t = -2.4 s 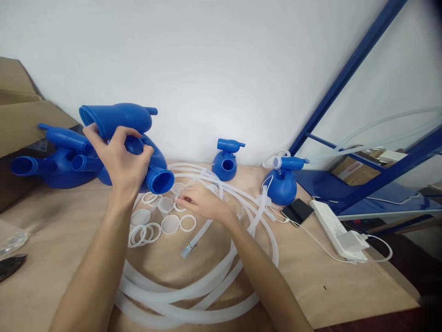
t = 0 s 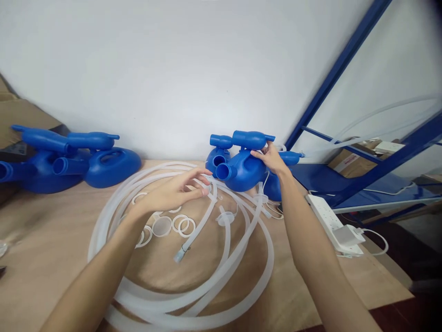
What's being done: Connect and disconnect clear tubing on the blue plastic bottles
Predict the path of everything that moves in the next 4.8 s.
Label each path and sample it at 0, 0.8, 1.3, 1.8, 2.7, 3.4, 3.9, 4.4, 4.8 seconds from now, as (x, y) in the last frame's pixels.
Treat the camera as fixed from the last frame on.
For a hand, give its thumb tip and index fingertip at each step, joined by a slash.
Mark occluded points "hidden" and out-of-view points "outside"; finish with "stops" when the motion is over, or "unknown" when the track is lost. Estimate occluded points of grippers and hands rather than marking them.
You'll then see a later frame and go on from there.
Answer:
blue plastic bottle: (274, 184) (274, 184) (272, 181) (295, 159) (201, 194) (201, 194) (204, 194) stops
clear corrugated tube: (376, 111) (376, 111) (376, 111) (291, 123) (245, 106) (249, 110) (249, 113) (248, 111) (245, 108)
translucent cap with strap: (271, 158) (271, 158) (271, 158) (329, 132) (193, 153) (187, 164) (189, 161) (187, 165) (184, 172)
left hand: (209, 190)/(212, 176) (205, 196)/(212, 172) (205, 202)/(214, 184) (207, 200)/(214, 188) (203, 172)/(197, 168) (206, 178)/(195, 174) (204, 176)/(195, 175) (195, 195)/(192, 175) (196, 176)/(188, 162)

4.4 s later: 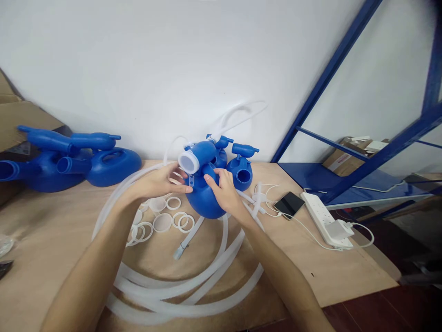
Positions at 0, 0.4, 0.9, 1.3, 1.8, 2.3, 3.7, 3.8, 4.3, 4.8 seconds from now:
blue plastic bottle: (206, 186) (204, 189) (210, 192) (209, 193) (209, 193) (210, 194) (207, 195) stops
clear corrugated tube: (240, 113) (237, 110) (240, 111) (240, 117) (236, 118) (241, 124) (247, 125) (250, 120) (257, 110) (277, 126)
translucent cap with strap: (187, 163) (184, 169) (188, 174) (188, 179) (189, 179) (191, 176) (158, 225) stops
white plastic ring: hidden hidden hidden hidden hidden (197, 174) (189, 177) (174, 186) (181, 192) hidden
left hand: (195, 190)/(192, 173) (196, 172)/(188, 160) (196, 178)/(192, 167) (193, 177)/(190, 171) (193, 178)/(190, 172) (193, 179)/(192, 175) (184, 188)/(180, 189) (174, 195)/(172, 196) (196, 178)/(192, 163) (191, 186)/(193, 168)
right hand: (205, 174)/(208, 173) (201, 179)/(206, 180) (194, 184)/(187, 161) (190, 184)/(187, 161) (189, 185)/(187, 162) (195, 179)/(192, 158) (200, 178)/(194, 157) (200, 176)/(196, 153) (190, 185)/(190, 150) (223, 156)/(217, 154)

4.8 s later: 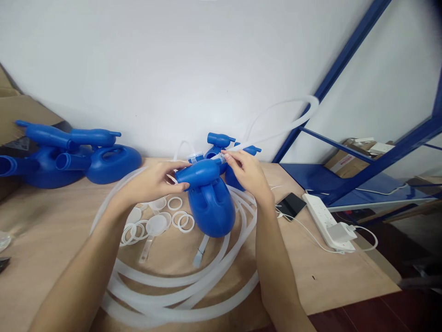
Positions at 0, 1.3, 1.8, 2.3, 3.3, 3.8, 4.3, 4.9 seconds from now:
blue plastic bottle: (211, 200) (215, 203) (215, 204) (213, 206) (213, 216) (202, 226) (199, 225) (198, 226)
clear corrugated tube: (287, 125) (277, 119) (305, 116) (307, 133) (271, 158) (275, 163) (273, 169) (271, 145)
left hand: (192, 185)/(194, 166) (197, 191)/(200, 173) (196, 192)/(200, 177) (201, 191)/(199, 167) (209, 190)/(199, 166) (214, 197)/(206, 175) (192, 170)/(201, 171) (193, 186)/(200, 173)
right hand: (225, 155)/(219, 153) (224, 150)/(220, 157) (229, 151)/(218, 154) (215, 177)/(217, 157) (208, 191)/(228, 182) (223, 178)/(220, 174) (215, 177)/(208, 180) (271, 139)/(258, 144)

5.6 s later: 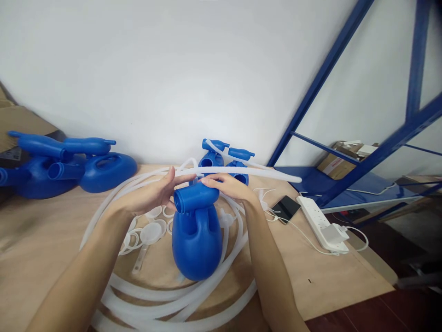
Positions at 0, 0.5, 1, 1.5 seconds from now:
clear corrugated tube: (259, 172) (257, 162) (261, 175) (253, 178)
left hand: (181, 167)/(199, 177) (191, 188)/(203, 179) (196, 193)/(203, 184) (202, 195)/(205, 191)
right hand: (199, 179)/(196, 184) (211, 185)/(201, 188) (211, 184)/(201, 187) (205, 186)/(201, 182)

